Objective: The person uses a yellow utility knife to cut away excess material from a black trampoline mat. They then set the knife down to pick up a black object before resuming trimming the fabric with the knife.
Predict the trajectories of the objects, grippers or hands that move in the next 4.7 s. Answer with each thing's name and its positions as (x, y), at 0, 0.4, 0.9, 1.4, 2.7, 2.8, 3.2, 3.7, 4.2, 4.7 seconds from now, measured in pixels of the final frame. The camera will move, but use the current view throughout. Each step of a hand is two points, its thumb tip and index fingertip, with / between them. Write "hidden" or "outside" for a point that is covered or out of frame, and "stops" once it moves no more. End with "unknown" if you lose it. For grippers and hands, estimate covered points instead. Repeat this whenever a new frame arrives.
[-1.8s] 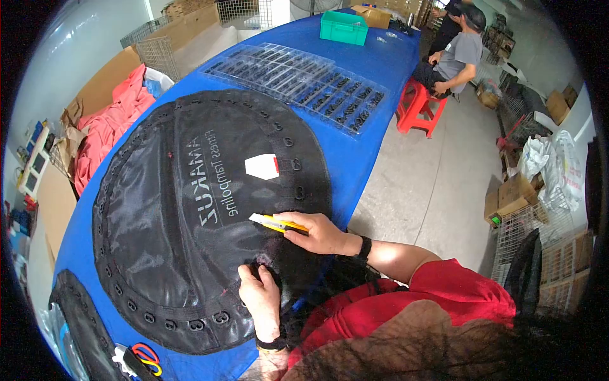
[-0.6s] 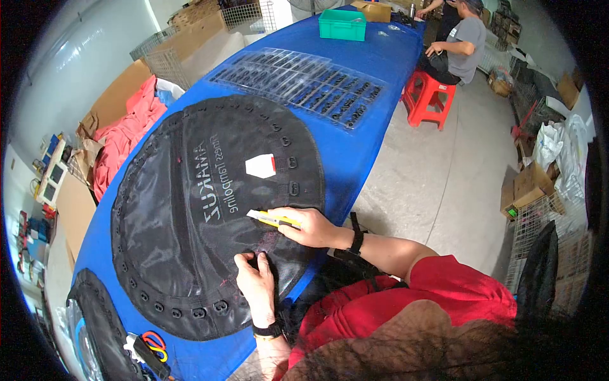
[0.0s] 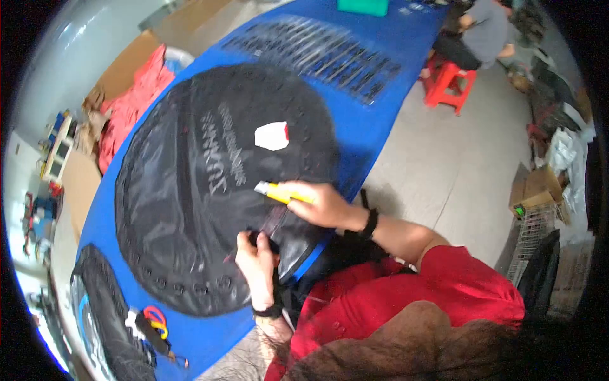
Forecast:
yellow utility knife: (283, 194) (285, 203) (282, 231) (278, 233) (290, 239) (289, 234) (279, 233) (285, 241) stops
round black trampoline mat: (225, 183) (222, 198) (220, 198) (218, 200) (221, 198) (221, 198) (221, 198) (221, 199) (225, 194) (230, 183)
right hand: (290, 205)/(280, 189) (293, 212)/(284, 195) (293, 238)/(280, 222) (288, 240)/(275, 225) (301, 245)/(283, 230) (301, 240)/(285, 225) (291, 240)/(273, 224) (296, 247)/(275, 234) (298, 253)/(280, 239) (301, 254)/(282, 237)

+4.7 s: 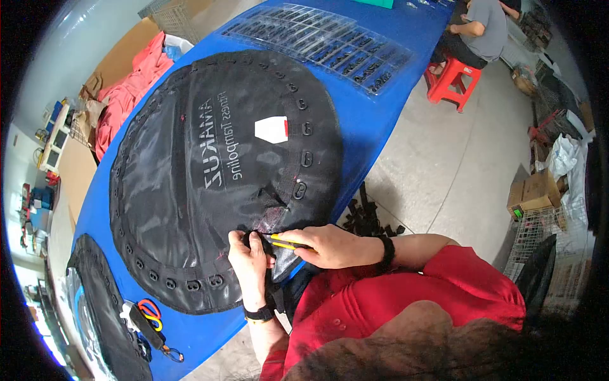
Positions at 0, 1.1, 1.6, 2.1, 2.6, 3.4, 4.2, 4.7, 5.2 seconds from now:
yellow utility knife: (285, 242) (287, 230) (287, 228) (287, 230) (288, 229) (286, 231) (279, 240) (283, 246) (282, 233)
round black trampoline mat: (225, 176) (223, 177) (223, 178) (224, 174) (222, 176) (222, 178) (214, 194) stops
right hand: (297, 254)/(279, 235) (298, 240)/(284, 221) (296, 242)/(280, 222) (298, 242)/(283, 221) (296, 243)/(283, 220) (295, 242)/(280, 220) (290, 248)/(270, 229) (294, 254)/(274, 238) (294, 240)/(273, 224)

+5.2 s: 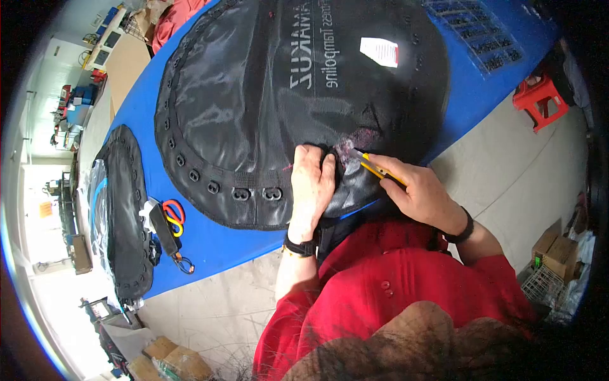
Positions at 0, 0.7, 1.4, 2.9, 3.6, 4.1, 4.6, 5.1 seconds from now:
yellow utility knife: (377, 168) (372, 126) (360, 132) (360, 134) (355, 142) (354, 140) (363, 132) (376, 125)
round black trampoline mat: (299, 95) (287, 91) (285, 90) (294, 87) (291, 85) (288, 86) (279, 86) (274, 89)
left hand: (329, 156)/(321, 155) (334, 164)/(329, 164) (336, 163)/(329, 163) (340, 164)/(332, 163) (337, 169)/(331, 168) (333, 165)/(327, 165) stops
right hand: (385, 181)/(371, 154) (380, 143)/(375, 114) (381, 147)/(368, 122) (379, 148)/(369, 125) (375, 155)/(365, 132) (372, 153)/(360, 129) (375, 143)/(367, 121) (388, 135)/(382, 113)

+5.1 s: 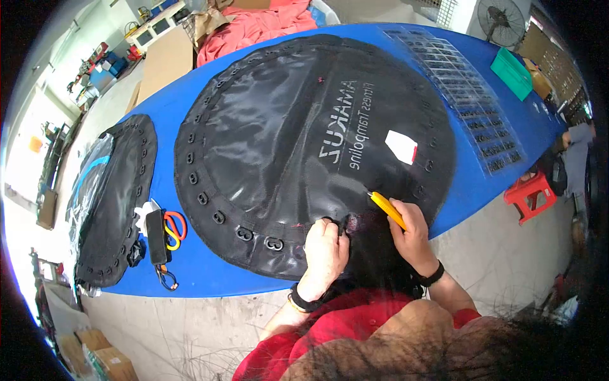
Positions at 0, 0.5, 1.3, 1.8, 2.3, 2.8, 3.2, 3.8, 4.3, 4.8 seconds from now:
yellow utility knife: (386, 209) (387, 210) (389, 209) (389, 206) (393, 204) (396, 202) (400, 204) (401, 204) (402, 203) (423, 192)
round black trampoline mat: (314, 155) (324, 158) (331, 153) (329, 152) (332, 152) (331, 153) (331, 157) (336, 157) stops
left hand: (340, 232)/(337, 229) (343, 232)/(337, 230) (342, 232)/(336, 230) (346, 231)/(341, 230) (348, 232)/(342, 229) (348, 231)/(342, 229) (348, 230)/(340, 231) (346, 228)/(346, 216) stops
right hand: (393, 219)/(394, 201) (393, 222)/(396, 204) (394, 221)/(397, 201) (396, 220)/(399, 199) (398, 217)/(401, 197) (399, 215)/(404, 197) (401, 217)/(405, 199) (402, 218)/(406, 200) (403, 215)/(407, 199) (423, 204)/(430, 190)

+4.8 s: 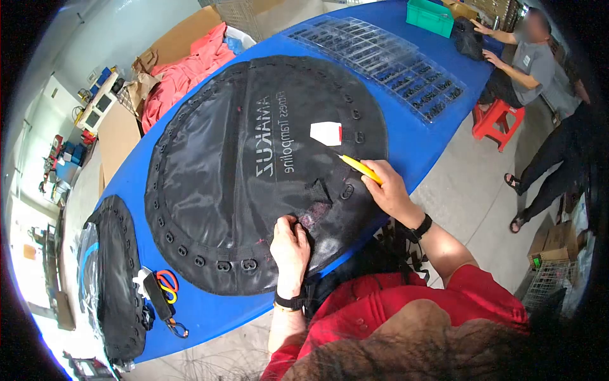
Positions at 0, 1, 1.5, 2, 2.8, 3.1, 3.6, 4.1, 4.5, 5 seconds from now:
yellow utility knife: (359, 168) (357, 168) (349, 185) (326, 198) (329, 226) (324, 224) (322, 225) (328, 234) (328, 228) (322, 222)
right hand: (364, 178)/(364, 163) (364, 177)/(362, 160) (355, 198)/(356, 179) (335, 211)/(331, 188) (338, 235)/(329, 218) (333, 234)/(324, 216) (331, 233)/(321, 218) (337, 241)/(325, 227) (338, 236)/(327, 221) (331, 230)/(321, 215)

